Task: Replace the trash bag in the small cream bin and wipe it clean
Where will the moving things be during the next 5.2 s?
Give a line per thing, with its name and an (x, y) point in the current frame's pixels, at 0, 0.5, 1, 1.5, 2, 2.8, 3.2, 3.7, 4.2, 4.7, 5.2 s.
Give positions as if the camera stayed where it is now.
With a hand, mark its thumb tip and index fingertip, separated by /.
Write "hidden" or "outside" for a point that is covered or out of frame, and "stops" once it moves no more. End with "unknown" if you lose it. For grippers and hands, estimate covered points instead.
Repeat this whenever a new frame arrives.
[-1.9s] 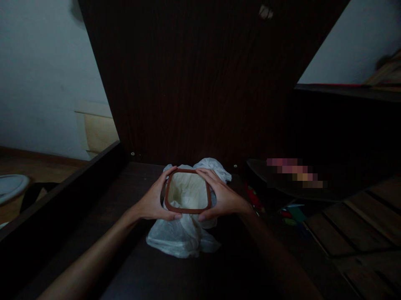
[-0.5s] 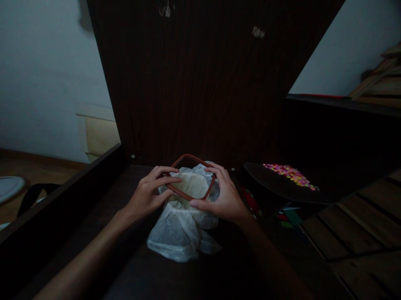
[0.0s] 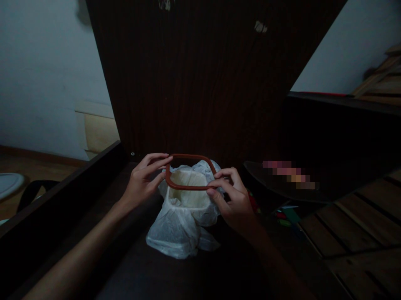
brown bin rim ring: (191, 172) (190, 173) (195, 193) (197, 193) (195, 185) (189, 189) (189, 189) (188, 190) (188, 190) (188, 191) (185, 188)
left hand: (168, 171)/(175, 160) (175, 184)/(173, 184) (170, 194)/(171, 191) (171, 190)/(173, 188) (171, 179)/(177, 167) (174, 193)/(177, 168) (174, 195)/(177, 170) (174, 195)/(176, 170) (178, 201)/(177, 169) (175, 205)/(175, 175) (181, 220)/(173, 180)
right hand: (209, 186)/(206, 189) (192, 198)/(193, 196) (219, 212)/(208, 169) (227, 215)/(205, 171) (212, 212)/(208, 170) (201, 217)/(200, 172) (201, 218)/(200, 171) (202, 214)/(200, 173) (202, 213)/(200, 174) (203, 217)/(203, 176) (190, 223)/(193, 187)

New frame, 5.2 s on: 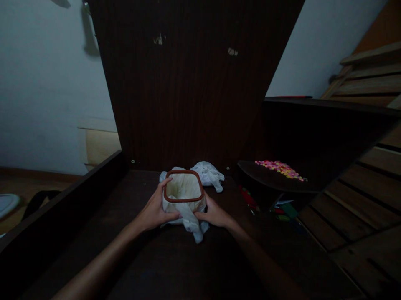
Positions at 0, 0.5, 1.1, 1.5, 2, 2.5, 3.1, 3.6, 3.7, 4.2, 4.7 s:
small cream bin: (184, 196) (163, 179) (143, 170) (144, 171) (146, 169) stops
brown bin rim ring: (184, 186) (162, 169) (142, 159) (143, 161) (144, 158) stops
translucent white trash bag: (184, 203) (165, 185) (142, 170) (143, 169) (144, 166) (147, 164) (145, 171) stops
left hand: (181, 215)/(172, 179) (161, 194)/(150, 165) (140, 180)/(129, 157) (144, 179)/(132, 158) (143, 173)/(134, 156) (143, 172)/(137, 153) (141, 181)/(130, 153) (172, 185)/(177, 171) (178, 183)/(178, 169) (182, 174)/(177, 166) (181, 196)/(186, 186)
right hand: (190, 217)/(191, 186) (172, 200)/(173, 170) (149, 190)/(146, 172) (159, 174)/(150, 168) (162, 168)/(160, 164) (161, 163)/(163, 162) (178, 167)/(177, 166) (200, 182)/(194, 180) (201, 184)/(195, 183) (202, 192)/(197, 192) (202, 201)/(196, 196)

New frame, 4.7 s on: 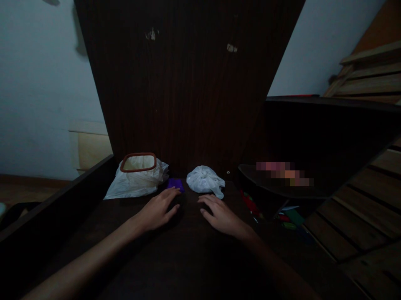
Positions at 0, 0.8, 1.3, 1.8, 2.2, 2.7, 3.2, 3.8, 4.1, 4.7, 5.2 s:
left hand: (178, 206)/(183, 193) (173, 228)/(180, 212) stops
right hand: (201, 211)/(194, 205) (193, 228)/(188, 212) unknown

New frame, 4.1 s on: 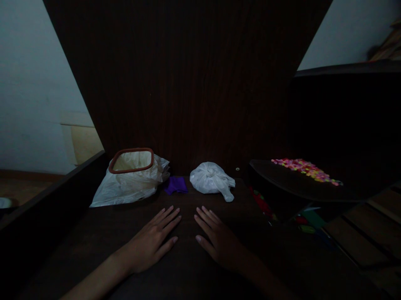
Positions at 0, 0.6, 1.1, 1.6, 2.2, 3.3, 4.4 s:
small cream bin: (133, 172) (133, 172) (133, 172) (135, 172) (134, 175) (197, 219) (194, 219)
brown bin rim ring: (132, 161) (132, 161) (132, 161) (132, 160) (128, 161) (195, 204) (146, 160)
translucent white trash bag: (130, 181) (130, 181) (130, 181) (141, 176) (140, 180) (195, 220) (181, 226)
right hand: (197, 239)/(193, 217) (197, 239)/(192, 217) (198, 239)/(193, 217) (197, 238)/(193, 217) (195, 239)/(192, 217) (206, 245)/(219, 171) (196, 248)/(214, 175)

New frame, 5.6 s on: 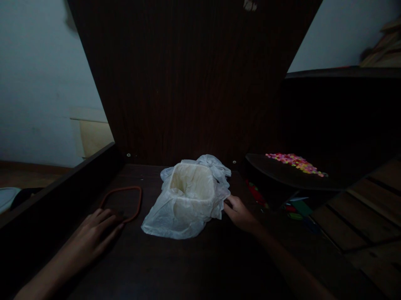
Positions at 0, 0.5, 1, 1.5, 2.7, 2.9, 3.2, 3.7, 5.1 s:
translucent white trash bag: (185, 202) (191, 202) (190, 208) (209, 188) (189, 176) (190, 176) (191, 166) (192, 151) (192, 149)
left hand: (121, 227)/(124, 221) (151, 228)/(155, 213) (138, 187)/(146, 174) (186, 140)/(183, 143) (165, 171)/(170, 192) (164, 164)/(174, 176) (159, 151)/(162, 146) (195, 129)/(194, 122) unknown
right hand: (219, 203)/(216, 206) (209, 212)/(216, 173) unknown

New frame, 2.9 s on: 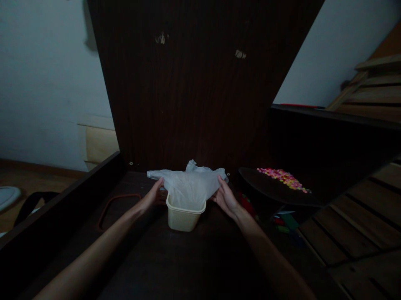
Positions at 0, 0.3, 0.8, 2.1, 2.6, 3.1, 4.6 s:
translucent white trash bag: (187, 187) (189, 178) (190, 167) (189, 167) (195, 160) (167, 159) (147, 158)
left hand: (164, 176)/(172, 186) (161, 165)/(163, 160) (193, 152)/(192, 144) unknown
right hand: (217, 175)/(206, 179) (218, 165)/(213, 163) (189, 160)/(191, 148) (182, 160)/(184, 150) (193, 162)/(203, 145) (186, 161)/(192, 139) (206, 161)/(197, 168)

